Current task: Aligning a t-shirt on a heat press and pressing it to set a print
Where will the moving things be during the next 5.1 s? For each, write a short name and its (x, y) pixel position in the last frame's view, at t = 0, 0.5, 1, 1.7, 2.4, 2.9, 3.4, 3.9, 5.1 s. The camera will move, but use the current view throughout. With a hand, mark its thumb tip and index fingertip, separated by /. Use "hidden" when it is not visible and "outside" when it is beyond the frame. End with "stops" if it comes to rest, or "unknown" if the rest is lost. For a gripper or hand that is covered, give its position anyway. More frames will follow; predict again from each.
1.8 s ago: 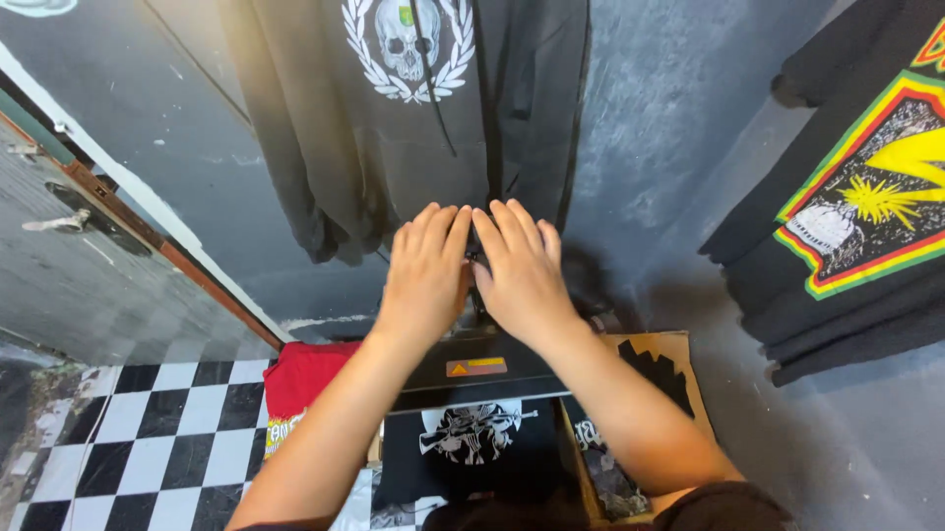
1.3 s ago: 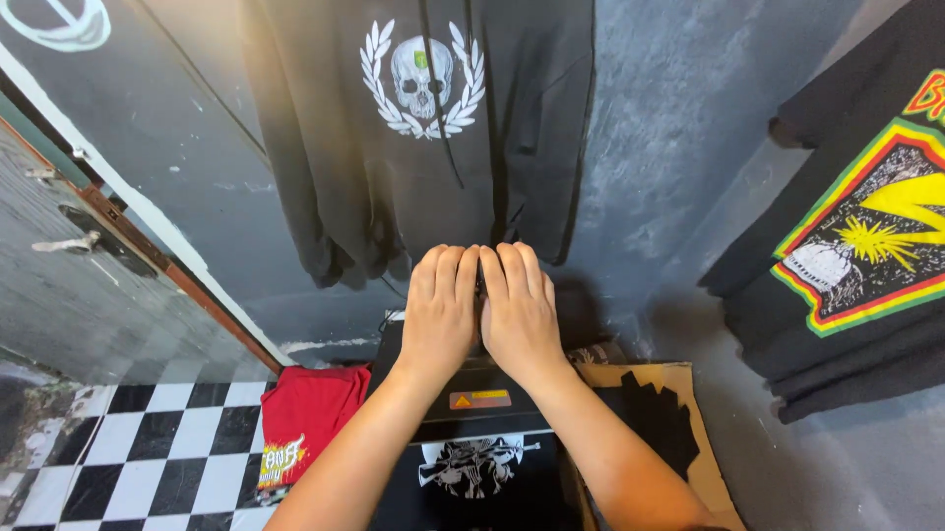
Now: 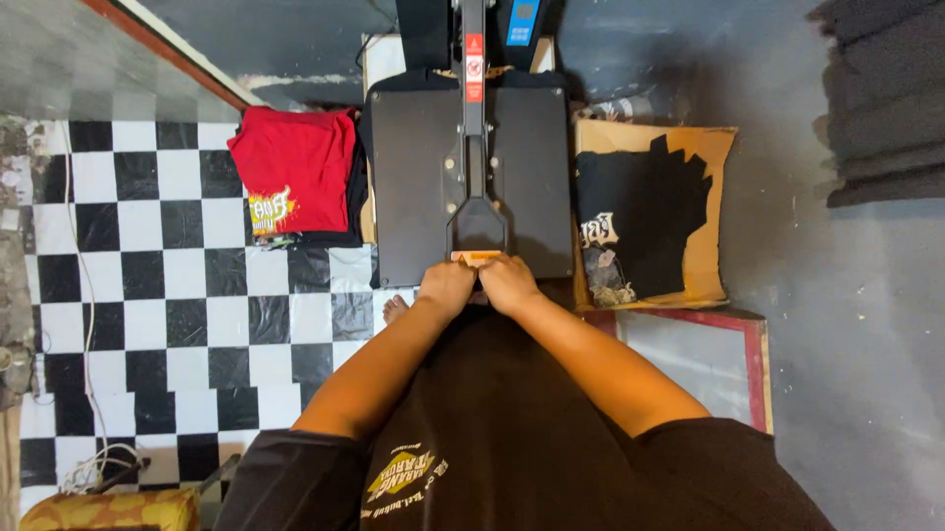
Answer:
left hand: (461, 282)/(460, 282) (458, 279)/(461, 276) (457, 280)/(460, 276) (458, 281)/(463, 275) (456, 280)/(462, 272) (457, 279)/(463, 273) (462, 281)/(465, 270) (470, 296)/(466, 269) (491, 230)/(473, 186)
right hand: (485, 274)/(488, 277) (486, 291)/(485, 275) (486, 289)/(486, 282) (486, 291)/(484, 275) (483, 289)/(485, 276) (485, 287)/(485, 272) (485, 290)/(483, 271) (484, 290)/(483, 273) (505, 230)/(516, 193)

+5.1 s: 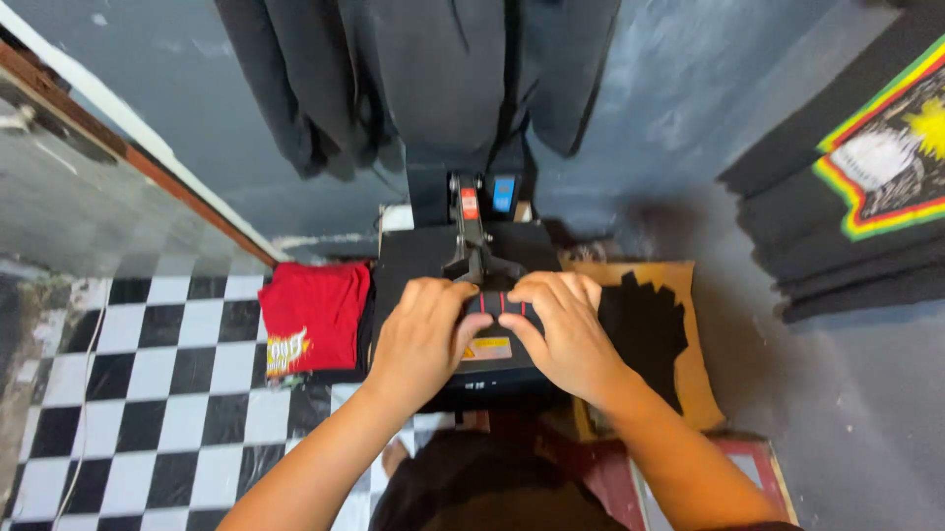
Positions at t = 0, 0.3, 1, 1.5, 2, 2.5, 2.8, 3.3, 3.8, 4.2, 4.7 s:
heat press upper platen with lever handle: (472, 295) (475, 283) (476, 272) (487, 244) (487, 244) hidden hidden hidden hidden hidden hidden
black t-shirt with white woman-and-rifle print: hidden (472, 343) (472, 343) (472, 343) (472, 343) (472, 343) (471, 336) (472, 338) (476, 382) (474, 395) (474, 395)
left hand: (490, 320)/(475, 288) (473, 214)/(455, 193) (471, 235)/(433, 168) (464, 351)/(444, 321) (469, 442)/(453, 419) (396, 428)/(383, 406) (374, 402)/(353, 392) (364, 394)/(352, 394) (368, 475)/(356, 470) (472, 444)/(465, 417) (469, 451)/(451, 405)
right hand: (500, 322)/(507, 294) (492, 217)/(500, 190) (487, 221)/(513, 166) (496, 339)/(517, 307) (489, 439)/(502, 414) (548, 412)/(557, 385) (568, 385)/(581, 378) (574, 386)/(589, 384) (582, 463)/(595, 456) (487, 443)/(505, 406) (500, 441)/(520, 401)

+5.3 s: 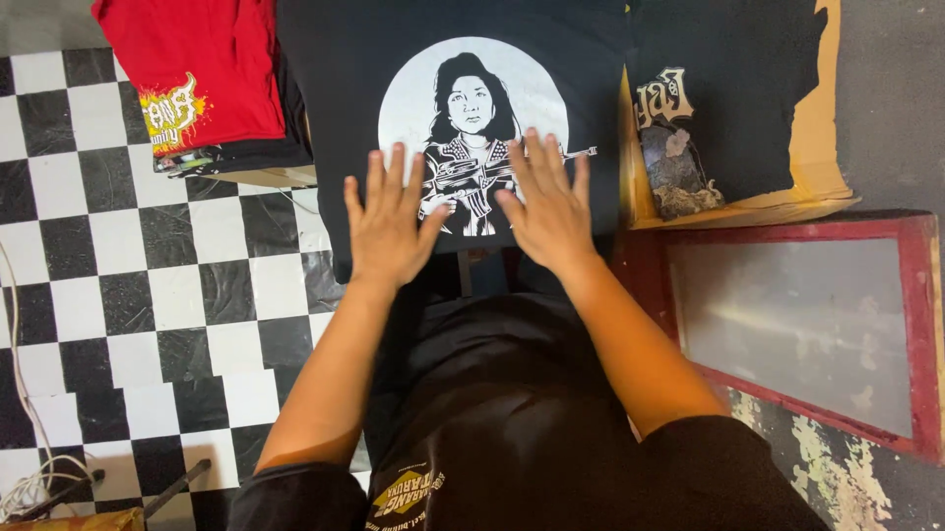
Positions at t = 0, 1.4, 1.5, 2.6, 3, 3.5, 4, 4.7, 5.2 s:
left hand: (446, 212)/(420, 158) (440, 192)/(400, 133) (441, 192)/(401, 131) (462, 195)/(458, 151) (443, 221)/(434, 179) (441, 223)/(433, 178) (447, 212)/(439, 172) (454, 207)/(435, 155) (455, 207)/(436, 156)
right hand: (500, 191)/(514, 145) (467, 192)/(475, 142) (465, 210)/(468, 164) (463, 202)/(460, 187) (510, 182)/(521, 148) (507, 173)/(529, 130) (518, 205)/(530, 162) (490, 222)/(484, 199) (470, 213)/(469, 174)

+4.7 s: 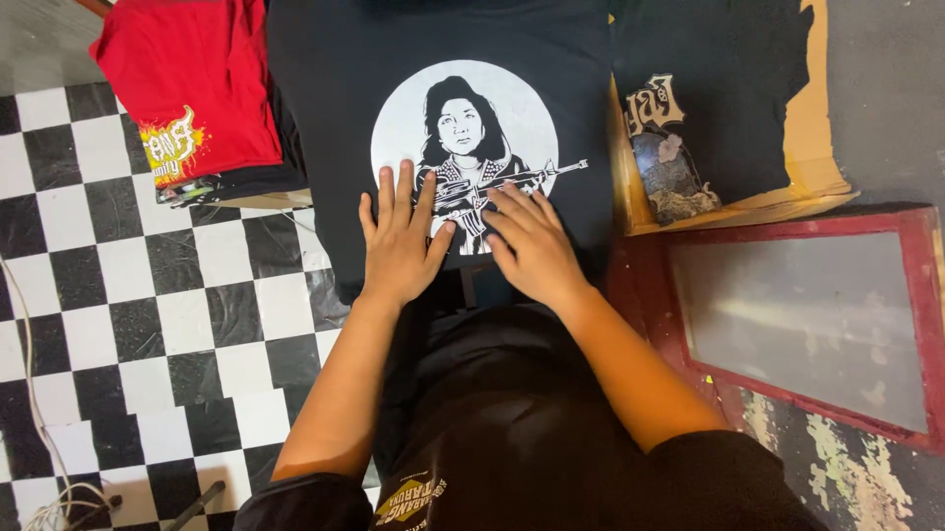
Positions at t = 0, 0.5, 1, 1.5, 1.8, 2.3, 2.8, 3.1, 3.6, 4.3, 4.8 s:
left hand: (453, 224)/(432, 174) (454, 225)/(433, 175) (451, 223)/(429, 172) (443, 226)/(423, 179) (470, 239)/(454, 192) (432, 233)/(407, 188) (460, 236)/(445, 187) stops
right hand: (489, 238)/(482, 215) (469, 230)/(466, 191) (503, 167)/(523, 113) (514, 215)/(531, 168) (475, 234)/(478, 189) (527, 216)/(541, 178) (495, 242)/(494, 211) (463, 253)/(460, 242) (478, 218)/(480, 190) (482, 220)/(481, 185) (463, 204)/(462, 163)

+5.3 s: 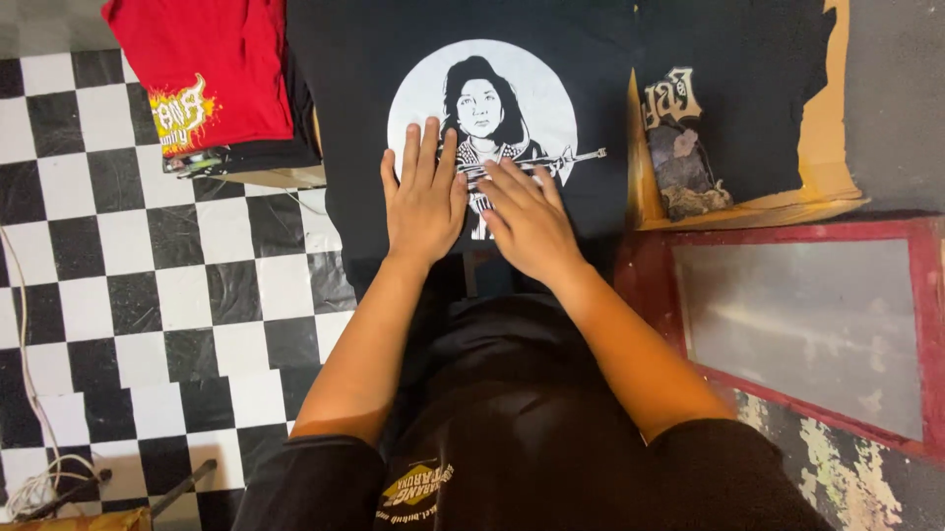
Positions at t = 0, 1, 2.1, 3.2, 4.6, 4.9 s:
left hand: (461, 174)/(454, 130) (462, 189)/(448, 143) (436, 222)/(424, 175) (390, 257)/(344, 205) (328, 167)/(323, 178) (362, 222)/(329, 207)
right hand: (483, 215)/(479, 183) (484, 192)/(485, 149) (534, 214)/(537, 181) (591, 248)/(621, 201) (611, 144)/(619, 151) (590, 207)/(618, 179)

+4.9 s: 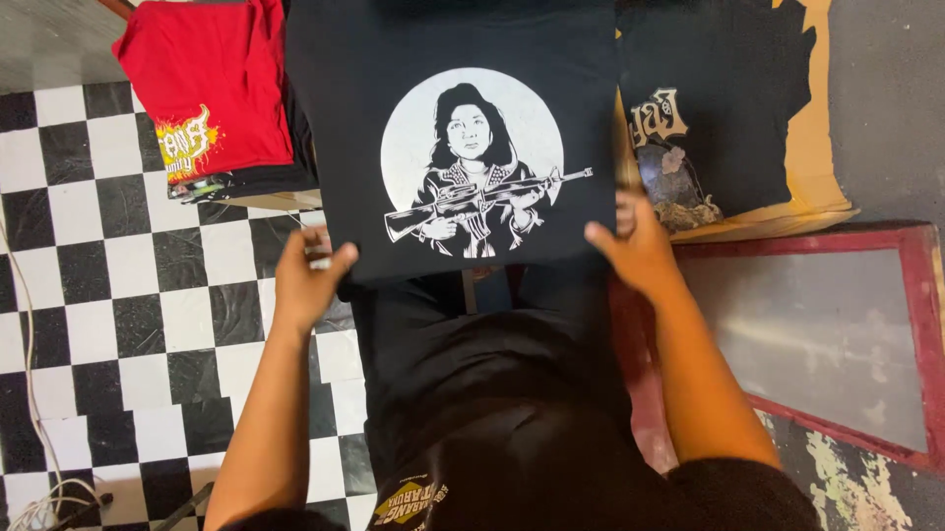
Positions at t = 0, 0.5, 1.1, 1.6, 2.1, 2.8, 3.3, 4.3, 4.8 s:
black t-shirt with white woman-and-rifle print: (468, 145) (465, 140) (462, 82) (457, 71) (457, 71) (452, 68) (466, 55) stops
left hand: (359, 249)/(326, 234) (362, 290)/(331, 273) (356, 201)/(326, 183) (397, 188)/(361, 133) (386, 187)/(351, 144) (372, 189)/(322, 157) (476, 181)/(472, 117) (490, 192)/(482, 134) (499, 130)/(481, 9)
right hand: (585, 230)/(612, 201) (595, 262)/(618, 240) (592, 165)/(619, 144) (530, 165)/(541, 119) (562, 165)/(592, 118) (581, 151)/(605, 119) (478, 174)/(476, 134) (495, 185)/(497, 137) (531, 124)/(520, 40)

